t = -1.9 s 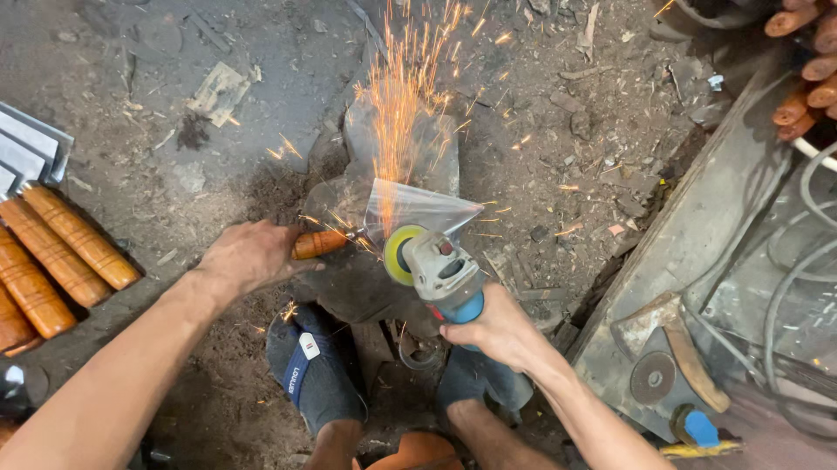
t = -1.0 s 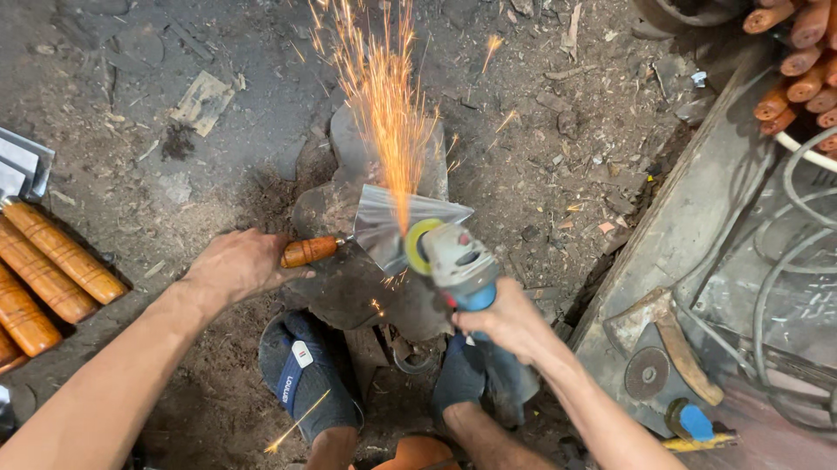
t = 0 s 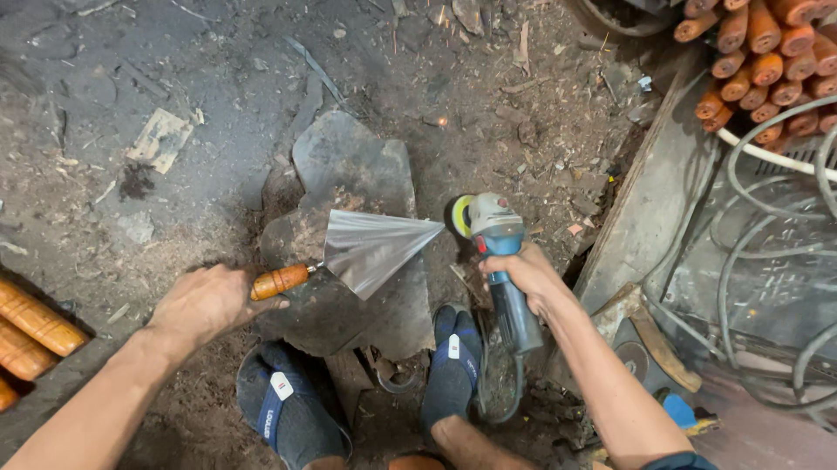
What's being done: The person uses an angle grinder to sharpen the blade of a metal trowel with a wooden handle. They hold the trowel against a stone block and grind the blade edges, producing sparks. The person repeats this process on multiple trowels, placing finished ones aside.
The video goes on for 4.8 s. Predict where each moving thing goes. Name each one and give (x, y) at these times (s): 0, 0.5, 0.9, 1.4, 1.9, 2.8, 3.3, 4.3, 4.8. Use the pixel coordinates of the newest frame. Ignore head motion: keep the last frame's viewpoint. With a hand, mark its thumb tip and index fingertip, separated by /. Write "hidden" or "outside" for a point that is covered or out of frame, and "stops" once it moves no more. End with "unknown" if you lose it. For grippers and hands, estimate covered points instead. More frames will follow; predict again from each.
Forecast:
blue and grey angle grinder: (500, 248) (432, 282) (465, 258) (412, 286) (428, 274) (402, 280) (408, 269) (472, 255) (447, 254)
left hand: (282, 308)/(235, 305) (287, 306)/(246, 292) (287, 304)/(255, 288) (288, 308)/(256, 286) (289, 305)/(252, 289) (290, 307)/(261, 282) (290, 309)/(254, 286) (289, 313)/(243, 305) (293, 313)/(253, 286)
right hand: (483, 267)/(485, 259) (431, 333)/(431, 320) (456, 296)/(457, 283) (413, 336)/(414, 321) (421, 326)/(421, 311) (403, 328)/(400, 310) (405, 318)/(406, 306) (453, 286)/(454, 274) (433, 291)/(434, 278)

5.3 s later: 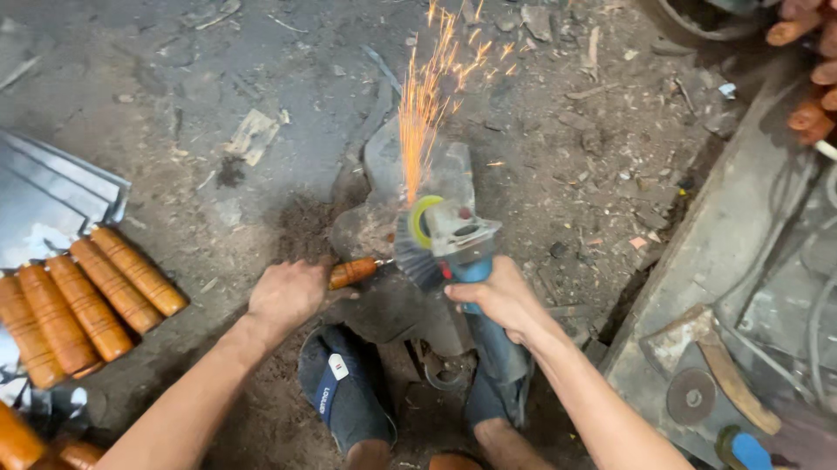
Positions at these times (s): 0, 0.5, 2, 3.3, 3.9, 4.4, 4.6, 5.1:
blue and grey angle grinder: (466, 251) (580, 274) (552, 296) (495, 273) (503, 284) (510, 284) (509, 288) (495, 296)
wooden-handled metal trowel: (383, 262) (163, 215) outside hidden hidden hidden hidden hidden
left hand: (357, 296)/(325, 272) (207, 286)/(164, 260) (21, 274)/outside (461, 336)/(448, 330) (472, 334)/(467, 340) (474, 332)/(472, 341) (474, 333)/(470, 341) (470, 332)/(466, 337)
right hand: (453, 293)/(457, 283) (554, 318)/(548, 275) (538, 338)/(530, 322) (498, 317)/(511, 273) (500, 331)/(512, 293) (499, 329)/(505, 297) (500, 336)/(508, 306) (495, 346)/(504, 310)

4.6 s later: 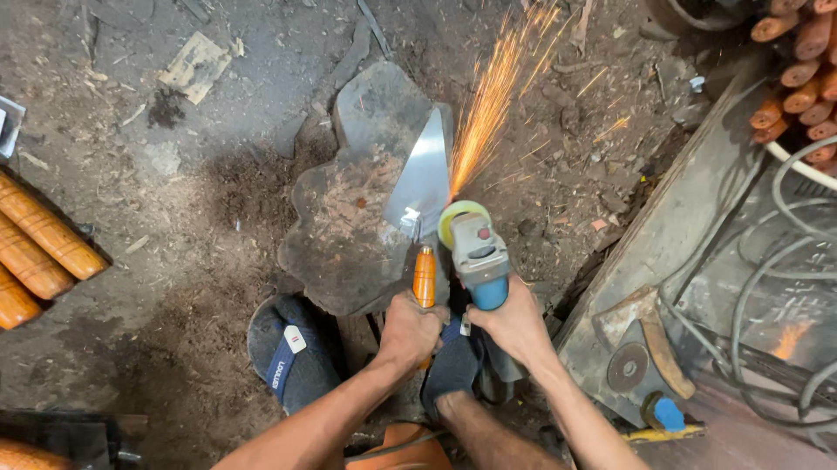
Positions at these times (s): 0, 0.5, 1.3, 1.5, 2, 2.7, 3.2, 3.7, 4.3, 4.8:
blue and grey angle grinder: (481, 265) (466, 272) (470, 241) (466, 243) (487, 247) (470, 229) (473, 218) (486, 232) (507, 228) (436, 267)
wooden-handled metal trowel: (426, 245) (426, 246) (418, 248) (418, 249) (406, 226) (410, 216) (412, 218) (415, 219) (411, 229) (380, 261)
left hand: (442, 309)/(437, 316) (438, 307)/(433, 312) (408, 313)/(398, 310) (406, 314)/(397, 312) (353, 224)/(353, 228) (369, 189)/(361, 193) (363, 195)/(350, 198) (366, 197)/(362, 205) (348, 255)/(351, 247) (312, 310)/(314, 297)
right hand: (469, 313)/(479, 283) (462, 323)/(474, 286) (472, 292)/(477, 253) (468, 293)/(471, 254) (485, 296)/(494, 258) (474, 281)/(481, 237) (471, 268)/(485, 225) (480, 279)/(497, 242) (492, 275)/(510, 243) (438, 315)/(452, 272)

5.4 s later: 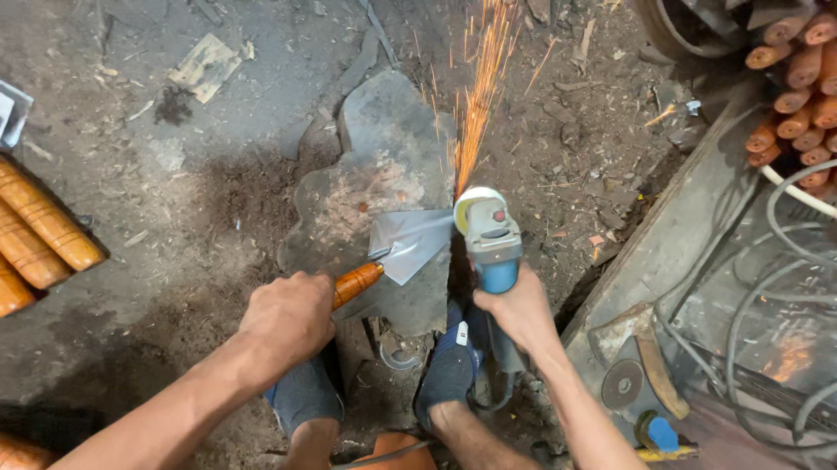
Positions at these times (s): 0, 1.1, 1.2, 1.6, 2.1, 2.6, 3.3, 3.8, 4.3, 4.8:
blue and grey angle grinder: (494, 249) (424, 258) (430, 254) (509, 240) (466, 244) (442, 249) (521, 239) (444, 279) (514, 228) (450, 266)
wooden-handled metal trowel: (382, 265) (384, 267) (383, 268) (386, 268) (386, 268) (383, 270) (369, 233) stops
left hand: (317, 314)/(317, 302) (322, 312)/(323, 306) (323, 311)/(324, 302) (326, 315)/(329, 309) (325, 313)/(328, 304) (326, 325)/(322, 305) (273, 264)/(282, 244) (283, 248)/(287, 232) (284, 247)/(287, 232) (290, 252)/(291, 239)
right hand: (478, 297)/(489, 267) (427, 314)/(434, 274) (433, 311)/(442, 270) (487, 284)/(494, 259) (455, 299)/(455, 268) (437, 304)/(448, 264) (503, 285)/(507, 266) (446, 336)/(447, 295) (495, 272)/(502, 252) (451, 325)/(454, 296)

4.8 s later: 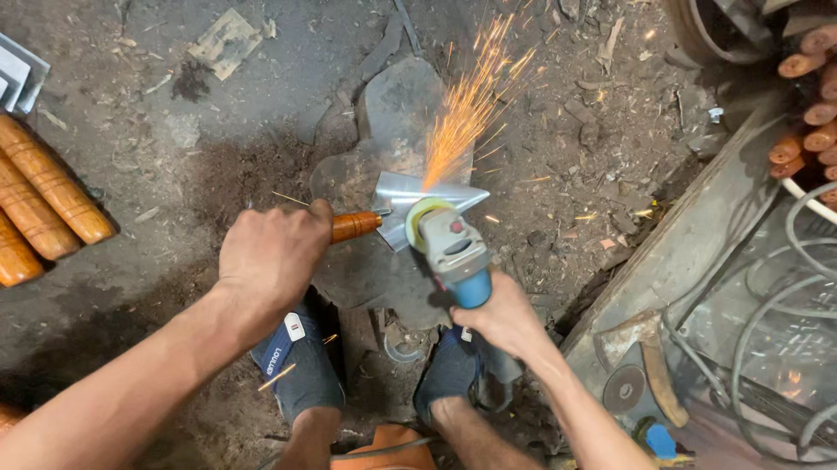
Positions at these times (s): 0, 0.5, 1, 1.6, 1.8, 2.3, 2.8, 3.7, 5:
blue and grey angle grinder: (462, 261) (448, 270) (517, 228) (526, 225) (518, 232) (486, 234) (595, 259) (491, 248) (474, 253)
wooden-handled metal trowel: (382, 218) (385, 222) (384, 226) (385, 232) (386, 233) (381, 236) (392, 243) (389, 232) (388, 234)
left hand: (303, 237)/(304, 224) (303, 244)/(305, 228) (303, 250)/(306, 236) (306, 254)/(304, 246) (308, 252)/(306, 247) (303, 263)/(301, 259) (338, 295)/(341, 240) (346, 266)/(327, 251) (351, 266)/(329, 251)
right hand: (459, 320)/(464, 292) (447, 327)/(448, 290) (495, 275)/(505, 251) (506, 271)/(515, 247) (496, 278)/(504, 261) (469, 283)/(477, 253) (580, 276)/(571, 258) (469, 291)/(472, 281) (457, 299)/(458, 282)

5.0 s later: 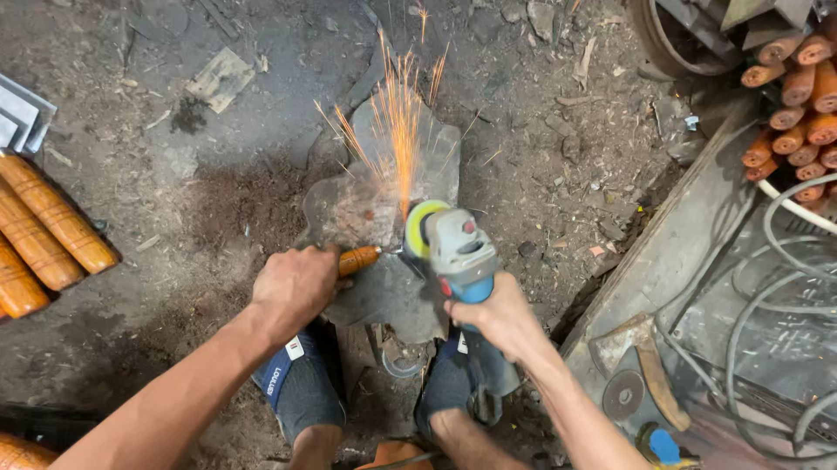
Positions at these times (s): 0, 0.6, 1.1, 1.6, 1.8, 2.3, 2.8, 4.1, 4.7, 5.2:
blue and grey angle grinder: (464, 265) (496, 259) (422, 270) (443, 257) (488, 255) (446, 255) (503, 252) (487, 249) (463, 239) (448, 237)
wooden-handled metal trowel: (381, 251) (360, 239) (353, 235) (352, 235) (353, 236) stops
left hand: (346, 283)/(324, 270) (325, 273)/(293, 250) (320, 266)/(275, 250) (325, 264)/(290, 238) (324, 263)/(289, 240) (327, 267)/(287, 243) (330, 268)/(292, 243) stops
right hand: (450, 311)/(450, 295) (471, 294)/(472, 285) (412, 320)/(417, 299) (426, 302)/(426, 288) (466, 288)/(469, 274) (429, 299)/(430, 283) (477, 277)/(481, 270) (467, 285)/(468, 273) (445, 281)/(447, 269) (432, 281)/(435, 274)

